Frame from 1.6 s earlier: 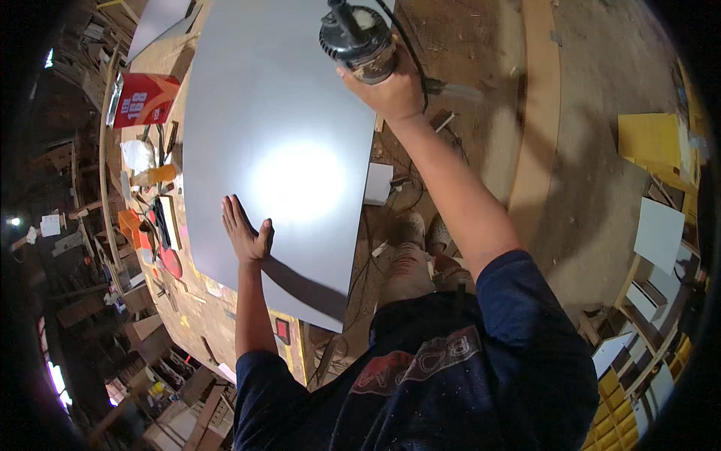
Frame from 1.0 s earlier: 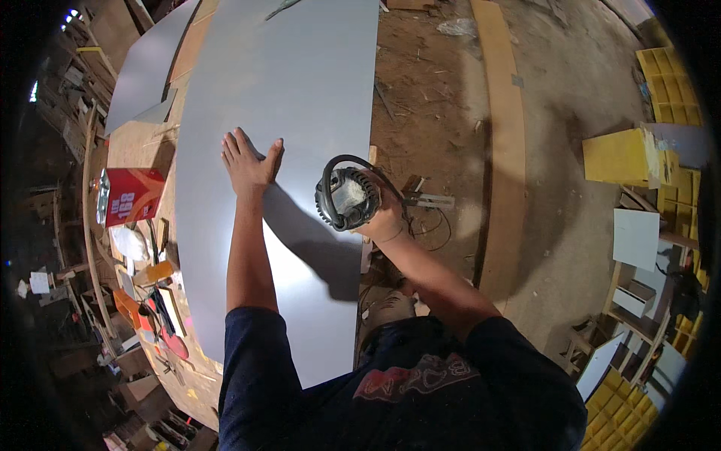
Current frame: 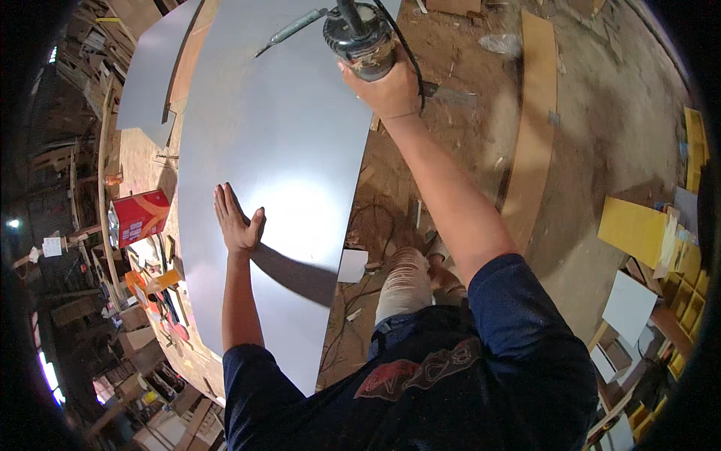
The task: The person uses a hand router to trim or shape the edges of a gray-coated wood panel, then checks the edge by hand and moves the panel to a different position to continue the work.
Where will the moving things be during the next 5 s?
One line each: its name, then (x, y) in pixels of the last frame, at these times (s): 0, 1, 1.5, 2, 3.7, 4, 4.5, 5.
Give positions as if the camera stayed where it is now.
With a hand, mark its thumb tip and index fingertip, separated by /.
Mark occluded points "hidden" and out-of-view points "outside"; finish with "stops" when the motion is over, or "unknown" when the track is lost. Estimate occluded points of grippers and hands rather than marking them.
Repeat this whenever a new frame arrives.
hand router with black cord: (363, 42) outside outside outside outside outside outside outside
left hand: (263, 208)/(224, 185) (251, 129)/(213, 123) (251, 137)/(214, 128) (324, 140)/(285, 109) outside outside (370, 128)/(389, 134) (340, 188)/(356, 189)
right hand: (341, 71)/(369, 48) outside outside outside outside outside outside outside

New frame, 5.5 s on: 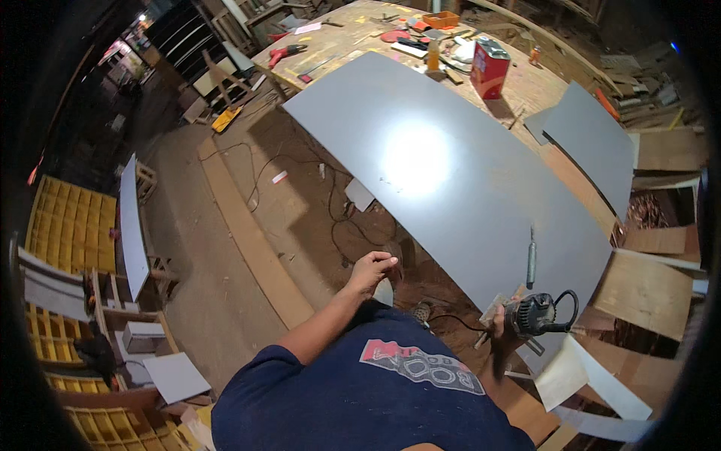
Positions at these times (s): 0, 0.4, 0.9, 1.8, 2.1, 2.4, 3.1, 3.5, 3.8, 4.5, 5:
hand router with black cord: (526, 316) (503, 290) (384, 190) (246, 95) (248, 61) (281, 53) (320, 57) (307, 47) stops
left hand: (394, 255)/(392, 255) (327, 244)/(331, 247) (234, 228)/(247, 236) (209, 185)/(218, 186) (217, 149)/(224, 153) (235, 123)/(241, 126) (248, 95)/(251, 100) (277, 110)/(276, 117) (282, 144)/(276, 149) (274, 192)/(286, 196) (327, 163)/(329, 165)
right hand: (502, 309)/(524, 301) (478, 289)/(501, 275) (373, 199)/(383, 183) (248, 114)/(256, 101) (247, 77)/(253, 70) (283, 54)/(286, 59) (328, 50)/(333, 63) (254, 70)/(264, 70) (238, 100)/(250, 100) (290, 190)/(294, 205) (332, 242)/(337, 250)

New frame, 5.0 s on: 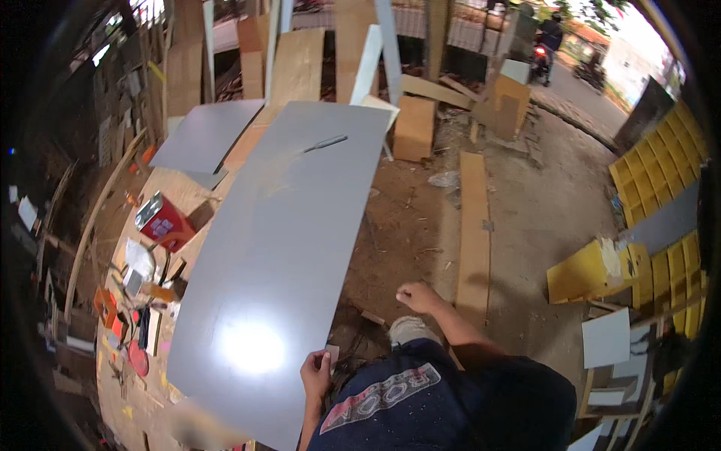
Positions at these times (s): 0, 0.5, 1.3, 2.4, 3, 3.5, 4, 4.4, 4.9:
large gray-coated wood panel: (287, 242) (287, 242) (271, 278) (290, 239) (285, 232) (304, 218) (334, 265) (326, 277) (174, 169)
metal-handled chisel: (327, 143) (327, 143) (216, 251) (183, 245) stops
left hand: (326, 354)/(325, 355) (317, 348)/(309, 348) (330, 362)/(335, 360) (345, 307)/(352, 311) (336, 339)/(332, 324) (329, 343)/(321, 320) (311, 380)/(291, 363) outside outside
right hand: (395, 296)/(397, 292) (333, 171)/(331, 160) (225, 249)/(215, 246) (232, 191)/(236, 184) (224, 178)/(236, 168) (272, 119)/(282, 100) (392, 139)/(401, 101) (388, 139)/(377, 115) (382, 116)/(360, 128)

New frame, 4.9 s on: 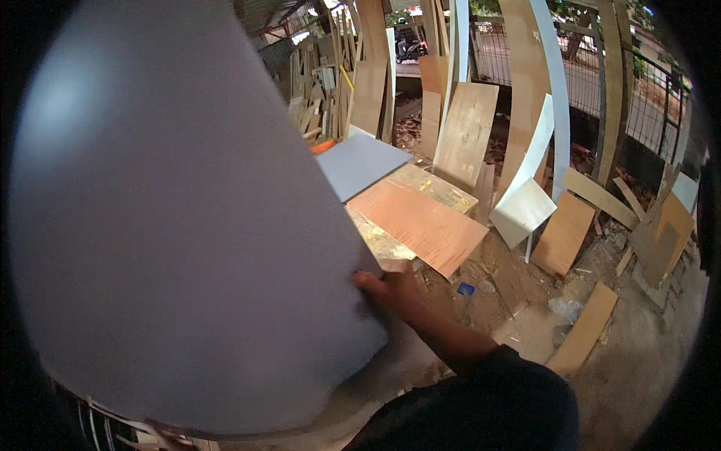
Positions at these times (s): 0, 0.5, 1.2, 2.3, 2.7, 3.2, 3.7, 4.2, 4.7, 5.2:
large gray-coated wood panel: (191, 259) (242, 232) (374, 249) (389, 271) (381, 283) (377, 277) (374, 282) (378, 262) (379, 273) (372, 282)
left hand: (140, 416)/(141, 403) (158, 387)/(165, 379) (292, 229)/(282, 249) (329, 269)/(319, 263) (332, 383)/(313, 384) (327, 399)/(309, 396) (323, 403)/(306, 398) (329, 391)/(317, 396) (322, 392)/(328, 399) (322, 414)/(335, 412)
right hand: (345, 280)/(354, 271) (388, 308)/(391, 303) (438, 320)/(436, 330) (438, 317)/(443, 331) (437, 312)/(444, 322) (425, 309)/(432, 322) (421, 322)/(433, 336) (401, 172)/(406, 170) (417, 179)/(421, 176) (419, 168)/(422, 163)

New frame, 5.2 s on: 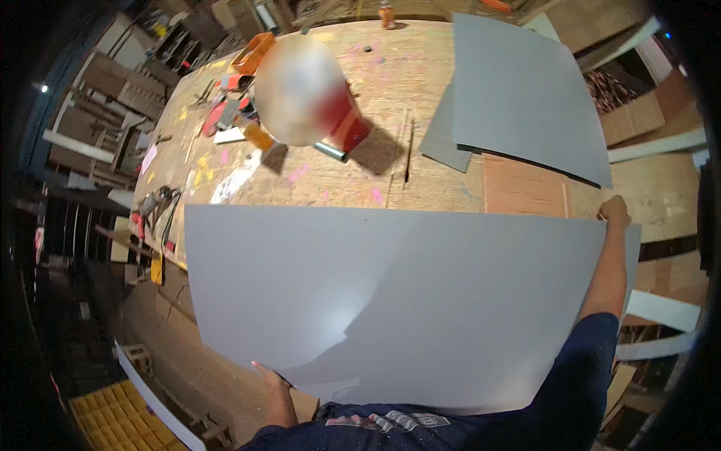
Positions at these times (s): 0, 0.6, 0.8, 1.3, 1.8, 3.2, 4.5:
large gray-coated wood panel: (406, 304) (359, 296) (325, 295) (336, 275) (324, 283) (311, 267) (311, 246)
left hand: (251, 362)/(268, 353) (263, 361)/(281, 358) (252, 354)/(265, 352) (221, 335)/(223, 334) (223, 332)/(223, 331) (216, 287)/(217, 286) (183, 307)/(187, 305)
right hand: (599, 206)/(607, 203) (381, 201)/(392, 188) (290, 204)/(304, 191) (242, 180)/(257, 180) (241, 190)/(251, 193) (293, 288)/(301, 275) (230, 256)/(243, 235)

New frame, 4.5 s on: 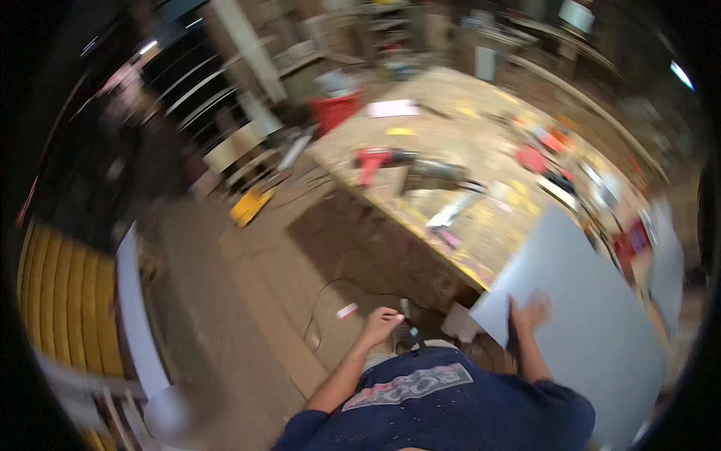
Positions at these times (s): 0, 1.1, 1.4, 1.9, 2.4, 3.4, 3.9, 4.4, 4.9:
large gray-coated wood panel: (586, 327) (609, 369) (612, 365) (605, 359) (611, 369) (602, 350) (592, 336) (590, 354) (596, 352)
left hand: (404, 317)/(398, 314) (532, 390)/(524, 391) (542, 375)/(537, 376) (554, 373)/(545, 374) (551, 378)/(546, 380) (535, 389)/(529, 391) (447, 330)/(438, 332) (458, 293)/(450, 295) (445, 305)/(440, 309)
right hand: (513, 300)/(539, 291) outside/(582, 448) (590, 439)/(586, 439) (574, 438)/(573, 436) (575, 415)/(568, 412) (551, 426)/(539, 423) (566, 394)/(553, 394) (563, 392)/(551, 397) (559, 399)/(546, 404)

